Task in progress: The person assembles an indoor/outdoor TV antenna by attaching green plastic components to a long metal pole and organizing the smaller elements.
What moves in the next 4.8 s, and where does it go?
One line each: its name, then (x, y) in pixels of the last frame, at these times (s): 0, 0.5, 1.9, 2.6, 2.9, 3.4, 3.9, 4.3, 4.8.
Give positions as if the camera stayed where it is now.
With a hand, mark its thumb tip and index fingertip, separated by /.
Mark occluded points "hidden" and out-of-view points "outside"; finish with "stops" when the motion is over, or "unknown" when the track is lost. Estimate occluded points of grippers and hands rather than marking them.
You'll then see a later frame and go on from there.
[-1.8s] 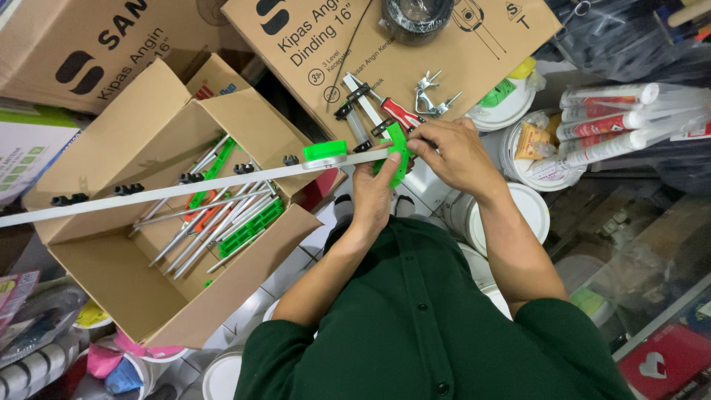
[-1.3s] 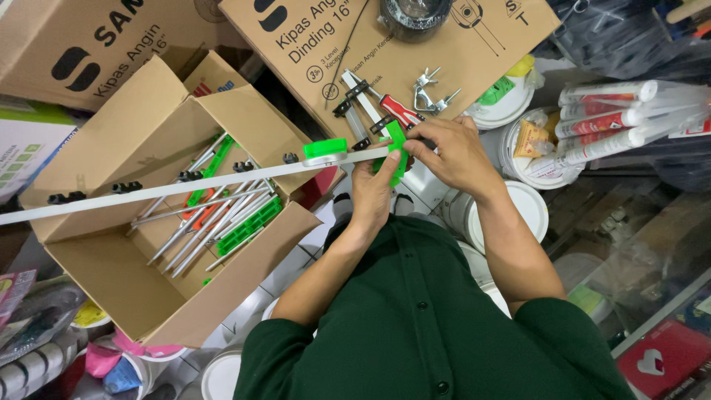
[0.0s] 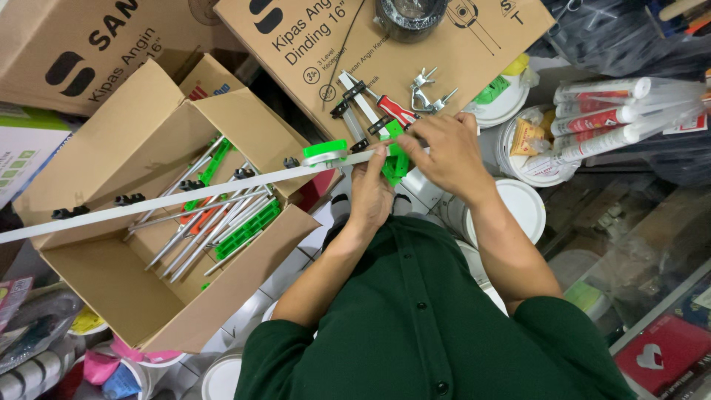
long aluminium antenna boom with green box and loop: (244, 183) (244, 185) (246, 189) (251, 198) stops
left hand: (378, 149)/(390, 142) (379, 150)/(388, 142) (382, 150)/(389, 144) (385, 152)/(393, 146) (385, 152)/(392, 145) (384, 152)/(392, 144) (386, 150)/(392, 142) (398, 149)/(407, 148) (398, 150)/(404, 154)
right hand: (399, 141)/(410, 139) (388, 149)/(405, 138) (394, 165)/(388, 120) (399, 162)/(390, 117) (399, 162)/(391, 118) (400, 161)/(390, 117) (405, 153)/(401, 114) (411, 143)/(425, 136) (408, 147)/(424, 140)

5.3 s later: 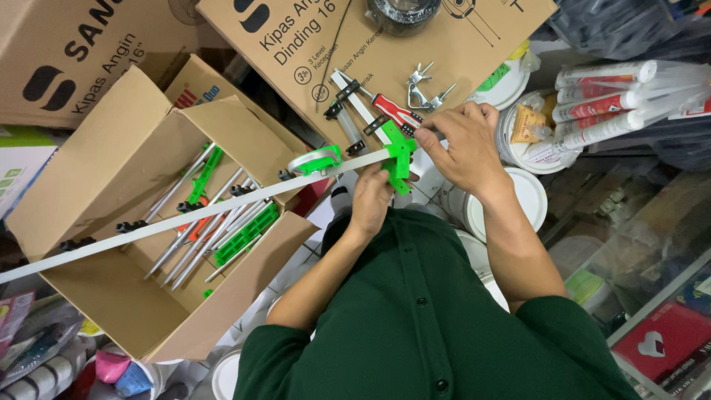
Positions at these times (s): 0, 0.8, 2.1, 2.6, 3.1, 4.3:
long aluminium antenna boom with green box and loop: (242, 200) (241, 202) (241, 203) (242, 205) (238, 212) (238, 216)
green Y-shaped plastic bracket: (399, 152) (395, 151) (399, 153) (396, 152) (397, 163) (401, 169)
left hand: (384, 172)/(401, 155) (383, 167)/(382, 145) (406, 190)/(419, 187) (391, 178)/(401, 164) (396, 181)/(409, 165) (396, 183)/(409, 153)
right hand: (417, 135)/(424, 131) (445, 119)/(455, 96) (430, 161)/(440, 146) (451, 147)/(443, 130) (448, 152)/(439, 144) (454, 159)/(447, 146)

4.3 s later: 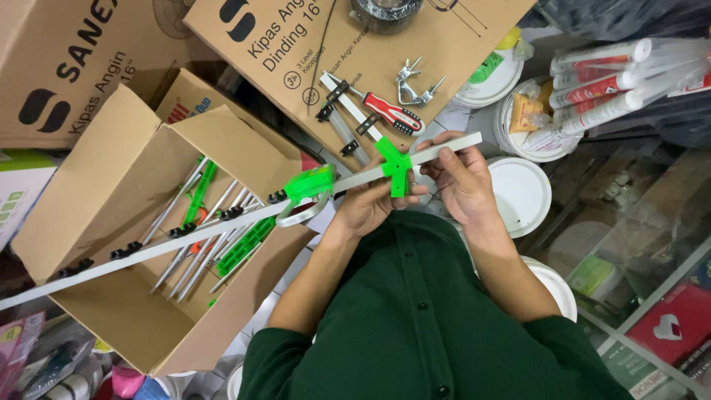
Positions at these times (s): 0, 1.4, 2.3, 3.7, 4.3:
left hand: (391, 180)/(403, 150) (383, 172)/(393, 160) (381, 178)/(380, 165) (385, 178)/(388, 168) (387, 180)/(387, 164)
right hand: (448, 153)/(441, 140) (422, 158)/(416, 156) (412, 166)/(413, 156) stops

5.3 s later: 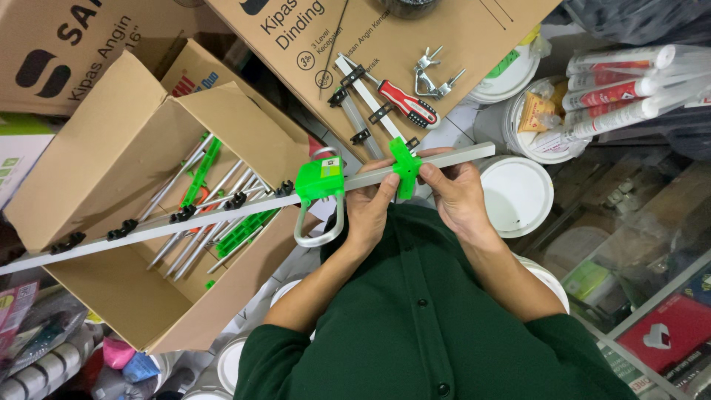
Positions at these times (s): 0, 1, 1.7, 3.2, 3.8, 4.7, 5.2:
left hand: (395, 177)/(392, 162) (395, 173)/(399, 167) (399, 175)/(400, 179) (391, 176)/(399, 165) (387, 160)/(393, 152) (383, 198)/(385, 164) (382, 181)/(380, 152)
right hand: (425, 169)/(422, 155) (422, 167)/(415, 156) (422, 167)/(419, 162) (408, 190)/(401, 182) (399, 189)/(397, 203) (390, 196)/(395, 203) (397, 190)/(397, 194)

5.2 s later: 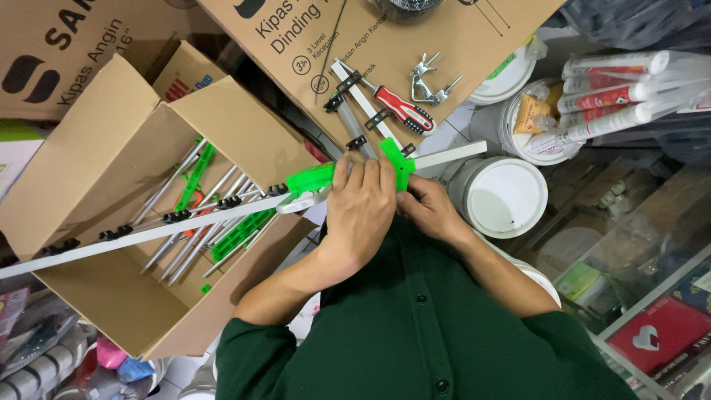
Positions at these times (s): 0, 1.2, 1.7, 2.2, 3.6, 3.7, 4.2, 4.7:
green Y-shaped plastic bracket: (399, 164) (398, 184) (398, 184) (400, 183) (401, 169) stops
left hand: (383, 187)/(381, 158) (381, 203)/(383, 172) (383, 205)/(384, 174) (384, 203)/(385, 173) (389, 200)/(391, 170) (396, 221)/(394, 203) (382, 188)/(384, 176) (386, 181)/(386, 173)
right hand: (397, 194)/(397, 198) (419, 171)/(386, 166) (417, 175)/(385, 169) (417, 173)/(388, 169) (399, 191)/(391, 192) (399, 189)/(393, 191) (402, 192)/(396, 194) (405, 188)/(398, 184)

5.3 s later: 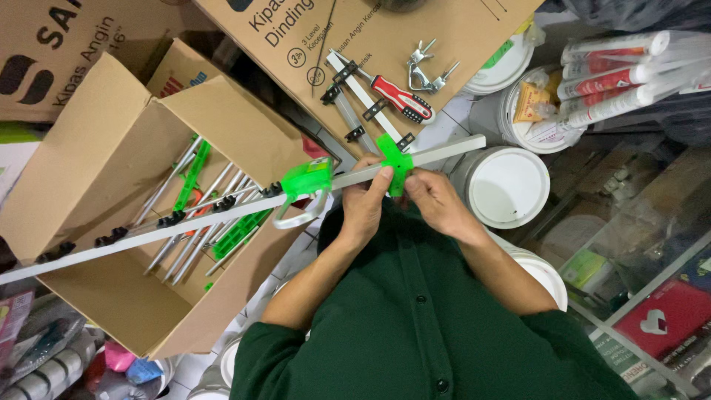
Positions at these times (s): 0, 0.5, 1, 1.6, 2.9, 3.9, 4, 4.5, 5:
long aluminium antenna boom with green box and loop: (227, 214) (219, 203) (213, 201) (204, 203) (241, 210) (250, 207) (249, 207) (251, 205) (256, 205)
green Y-shaped plastic bracket: (396, 163) (388, 141) (388, 133) (385, 131) (417, 161) (424, 158) (425, 158) (427, 159) (429, 165)
short aluminium bar with black clips: (363, 97) (363, 97) (363, 97) (360, 120) (535, 64) (469, 54) (461, 57) (433, 62) (441, 54)
left hand: (388, 170)/(389, 168) (375, 148)/(384, 147) (375, 141)/(382, 142) (369, 139)/(380, 137) (409, 172)/(415, 141) (421, 165)/(426, 138) (422, 165)/(427, 140) (429, 161)/(433, 144) (425, 164)/(438, 149)
right hand: (407, 180)/(400, 194) (419, 157)/(426, 135) (377, 191)/(379, 170) (388, 181)/(388, 161) (471, 136)/(505, 86) (433, 88)/(440, 72) (427, 97)/(437, 72) (395, 121)/(417, 87) (408, 98)/(419, 100)

